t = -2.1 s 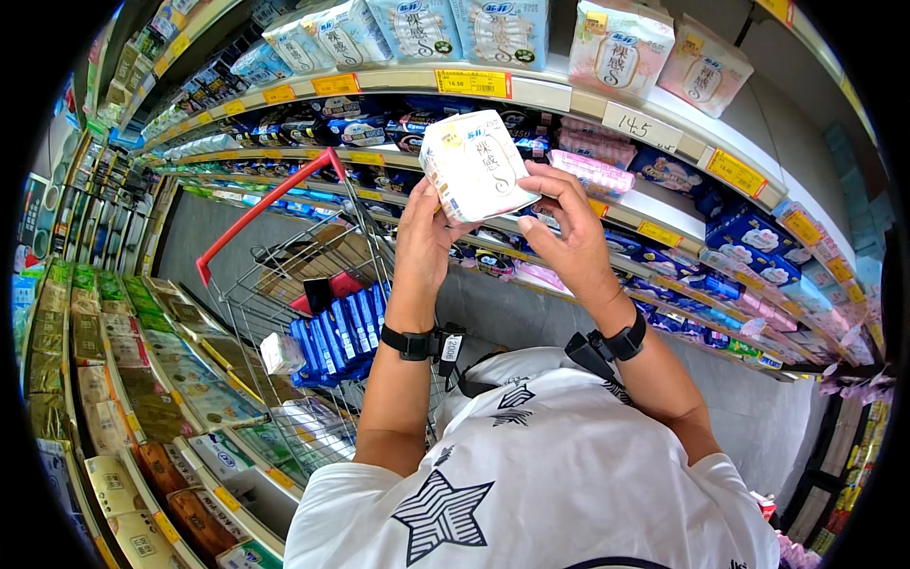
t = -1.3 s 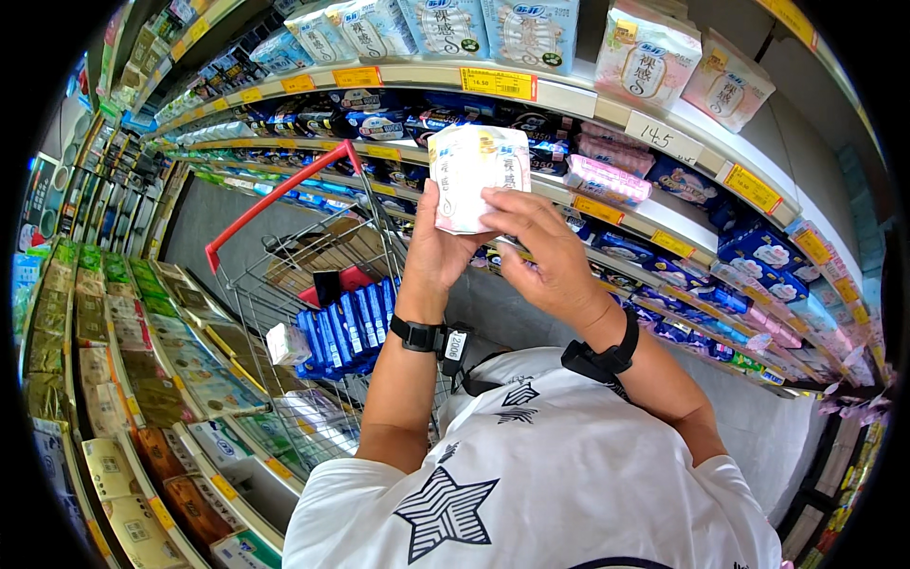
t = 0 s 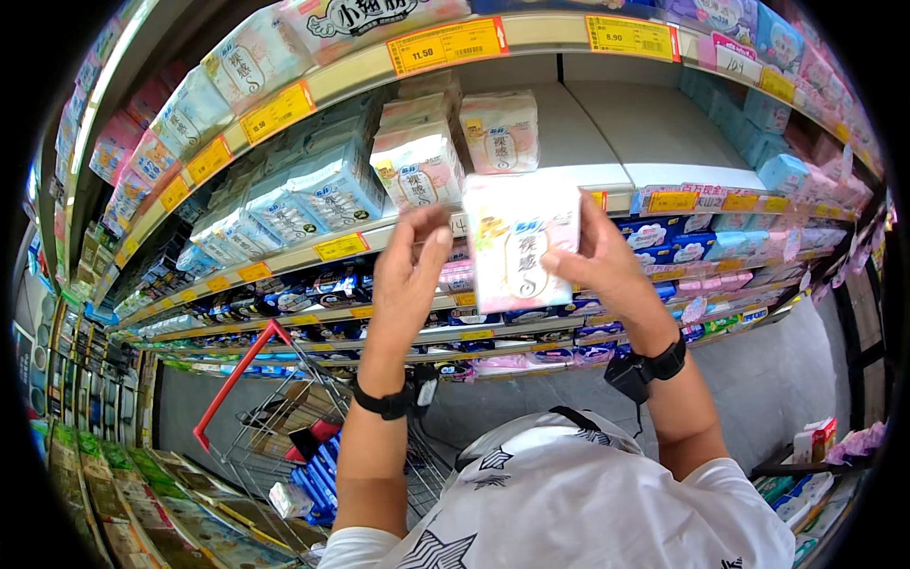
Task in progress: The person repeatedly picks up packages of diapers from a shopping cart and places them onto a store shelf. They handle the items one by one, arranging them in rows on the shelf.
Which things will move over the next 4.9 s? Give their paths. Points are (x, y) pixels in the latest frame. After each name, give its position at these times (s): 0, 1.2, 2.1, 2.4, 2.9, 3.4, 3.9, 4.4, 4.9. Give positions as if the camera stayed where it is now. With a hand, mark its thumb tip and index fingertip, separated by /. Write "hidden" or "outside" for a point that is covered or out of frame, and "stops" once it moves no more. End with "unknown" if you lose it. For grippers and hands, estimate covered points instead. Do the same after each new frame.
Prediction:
white and pink sanitary pad pack: (522, 242) (579, 135) (582, 137) (579, 139) (574, 139) (575, 138) (573, 138) stops
white and pink sanitary pad pack: (499, 131) (502, 147) (502, 123) (488, 123) (469, 113) (469, 113) (469, 113) (475, 113) (480, 113)
left hand: (442, 233)/(441, 214) (520, 133)/(516, 94) (532, 81)/(507, 54) (508, 80)/(485, 56) (442, 67)/(424, 46) (440, 71)/(427, 52) (442, 71)/(432, 50) (508, 95)/(486, 81) (469, 91)/(478, 66)
right hand: (544, 256)/(553, 187) (588, 144)/(609, 111) (588, 149)/(609, 117) (585, 148)/(604, 114) (582, 148)/(600, 115) (583, 148)/(600, 116) (581, 149)/(600, 117) (572, 144)/(591, 103) (579, 145)/(584, 114)

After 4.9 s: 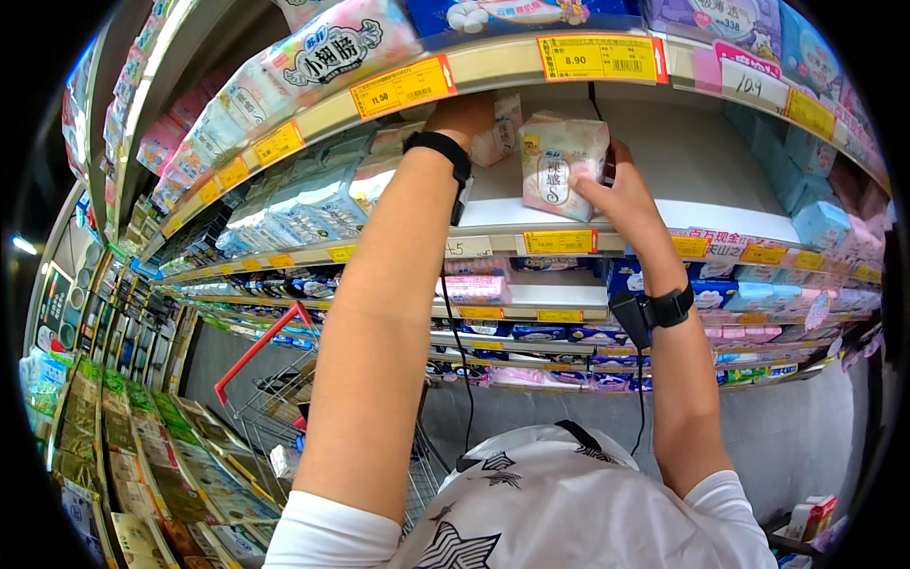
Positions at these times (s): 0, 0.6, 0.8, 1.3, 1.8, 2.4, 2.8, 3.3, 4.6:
white and pink sanitary pad pack: (563, 166) (525, 167) (504, 160) (483, 156) stops
white and pink sanitary pad pack: (498, 131) (484, 119) (485, 109) stops
left hand: (485, 108)/(497, 83) (465, 85)/(460, 63) (462, 128)/(453, 108) (489, 251)/(487, 221) (489, 249)/(490, 230) (497, 250)/(495, 233) (498, 257)/(497, 243) (499, 276)/(500, 263) (470, 294)/(471, 282)
right hand: (577, 177)/(593, 141) (542, 180)/(560, 138) (519, 176)/(538, 128) (503, 158)/(534, 113) (451, 93)/(462, 69) (445, 76)/(458, 49) (437, 79)/(452, 48) (429, 86)/(442, 51) (494, 160)/(494, 106)

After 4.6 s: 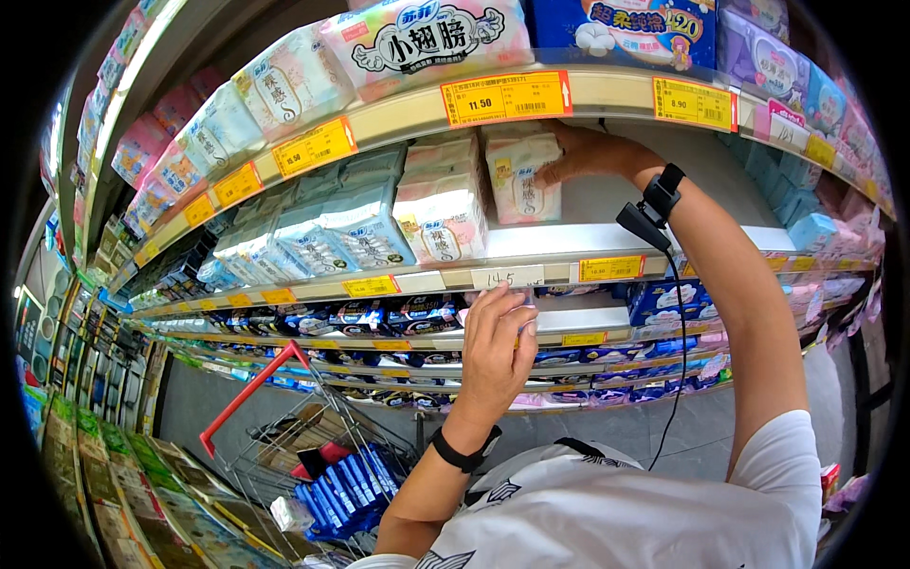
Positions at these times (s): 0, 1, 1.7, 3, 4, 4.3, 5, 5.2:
white and pink sanitary pad pack: (291, 514) (291, 514) (291, 514) (295, 509) (409, 415) (438, 398) (451, 386) (452, 384)
left hand: (528, 326)/(530, 314) (521, 343)/(523, 330) (340, 404)/(338, 396) (304, 510)/(291, 521) (364, 408)/(384, 401) (387, 389)/(410, 383) (398, 380)/(417, 367) (399, 378)/(418, 367)
right hand: (537, 186)/(526, 129) (555, 203)/(547, 136) (456, 421)/(449, 412) (415, 445)/(416, 443) (424, 393)/(418, 385) (461, 373)/(446, 371) (480, 369)/(464, 357) (481, 366)/(464, 357)

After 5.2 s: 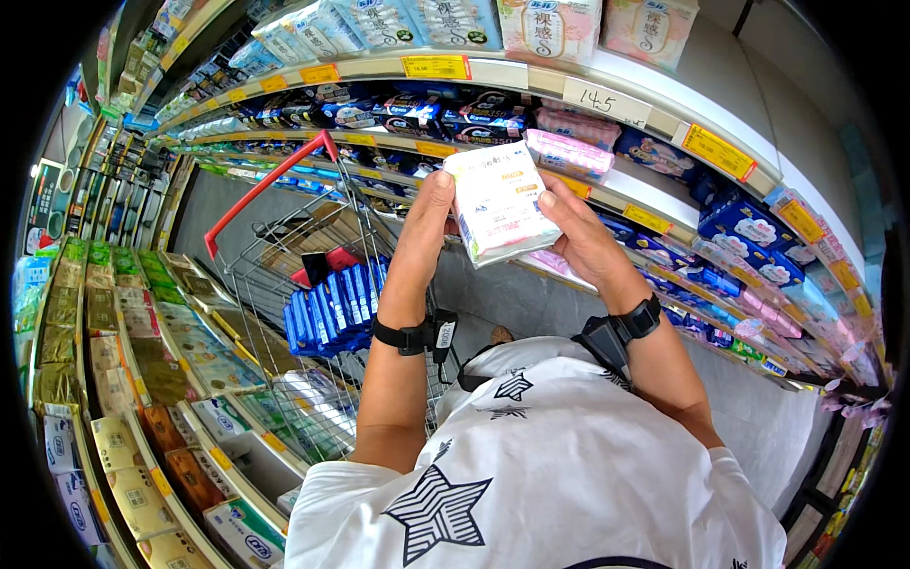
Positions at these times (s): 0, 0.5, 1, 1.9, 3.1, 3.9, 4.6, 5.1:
white and pink sanitary pad pack: (500, 202) (530, 189) (531, 187) (553, 197) (582, 207) (699, 97) (670, 24) (662, 25)
left hand: (440, 176)/(465, 174) (469, 179)/(482, 158) (496, 165)/(500, 144) (495, 152)/(502, 140) (525, 191)/(523, 150) (617, 99)/(612, 53) (648, 47)/outside (661, 77)/(630, 10)
right hand: (543, 190)/(521, 178) (572, 178)/(518, 178) (552, 191)/(506, 197) (601, 184)/(559, 178) (625, 213)/(576, 194) (683, 164)/(702, 93) (659, 75)/(675, 27) (652, 76)/(673, 39)

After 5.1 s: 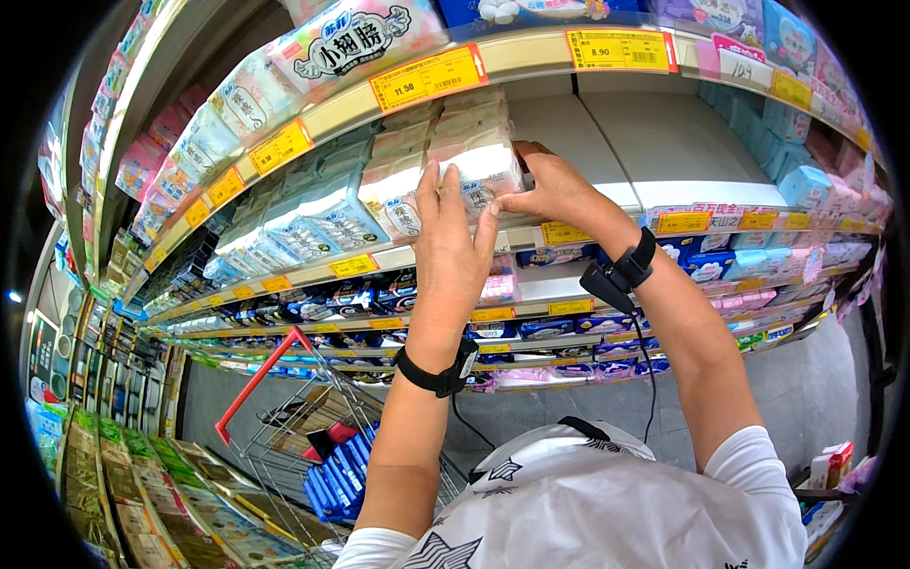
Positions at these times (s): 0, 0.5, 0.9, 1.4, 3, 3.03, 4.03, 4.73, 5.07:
white and pink sanitary pad pack: (476, 165) (480, 176) (483, 176) (482, 176) (485, 186) stops
left hand: (491, 209)/(449, 169) (480, 212)/(445, 162) (477, 198)/(449, 148) (478, 199)/(456, 159) (541, 291)/(532, 265) (542, 293)/(532, 267) (553, 325)/(535, 302) (453, 335)/(434, 319) (319, 405)/(315, 404)
right hand: (497, 204)/(505, 156) (520, 132)/(531, 121) (497, 97)/(509, 87) (486, 105)/(489, 98) (599, 251)/(585, 261) (599, 250)/(584, 259) (587, 238)/(576, 244) (585, 261)/(575, 270) (513, 313)/(507, 322)

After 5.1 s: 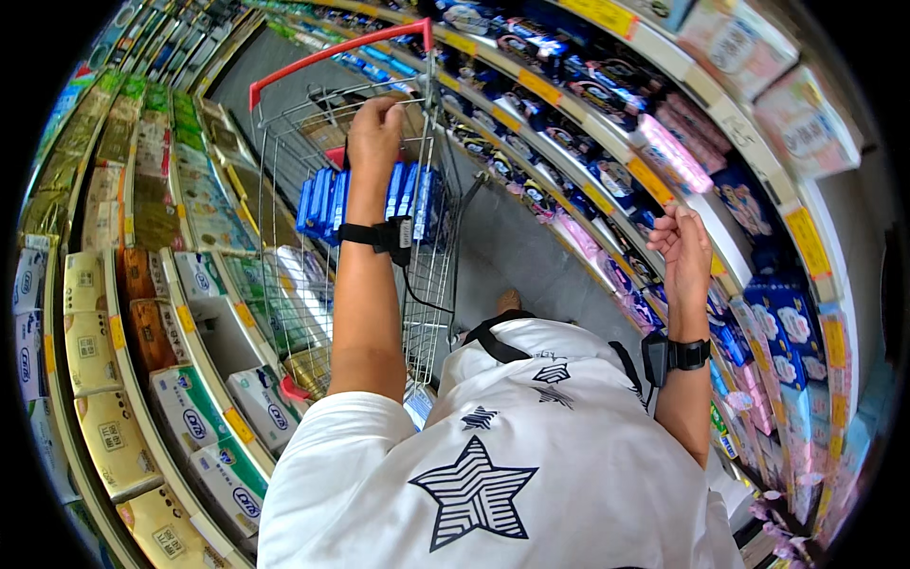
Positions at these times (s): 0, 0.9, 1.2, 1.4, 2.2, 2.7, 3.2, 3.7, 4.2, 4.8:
blue sanitary pad pack: hidden (431, 208) (431, 208) (431, 208) (434, 202) (389, 172) (469, 152) (600, 161) (705, 259) (729, 309)
left hand: (401, 109)/(395, 106) (377, 223)/(364, 220) (376, 222)/(364, 220) (374, 217)/(363, 217) (437, 225)/(422, 215) (363, 181)/(370, 177) (417, 151)/(435, 130) (558, 183)/(564, 150) (694, 227)/(696, 200) (721, 268)/(730, 260)
right hand: (683, 210)/(668, 209) (569, 180)/(558, 188) (561, 183)/(552, 192) (561, 187)/(552, 195) (566, 193)/(556, 200) (558, 193)/(549, 197) (528, 156)/(545, 124) (636, 205)/(650, 154) (727, 301)/(697, 265) (749, 358)/(726, 326)

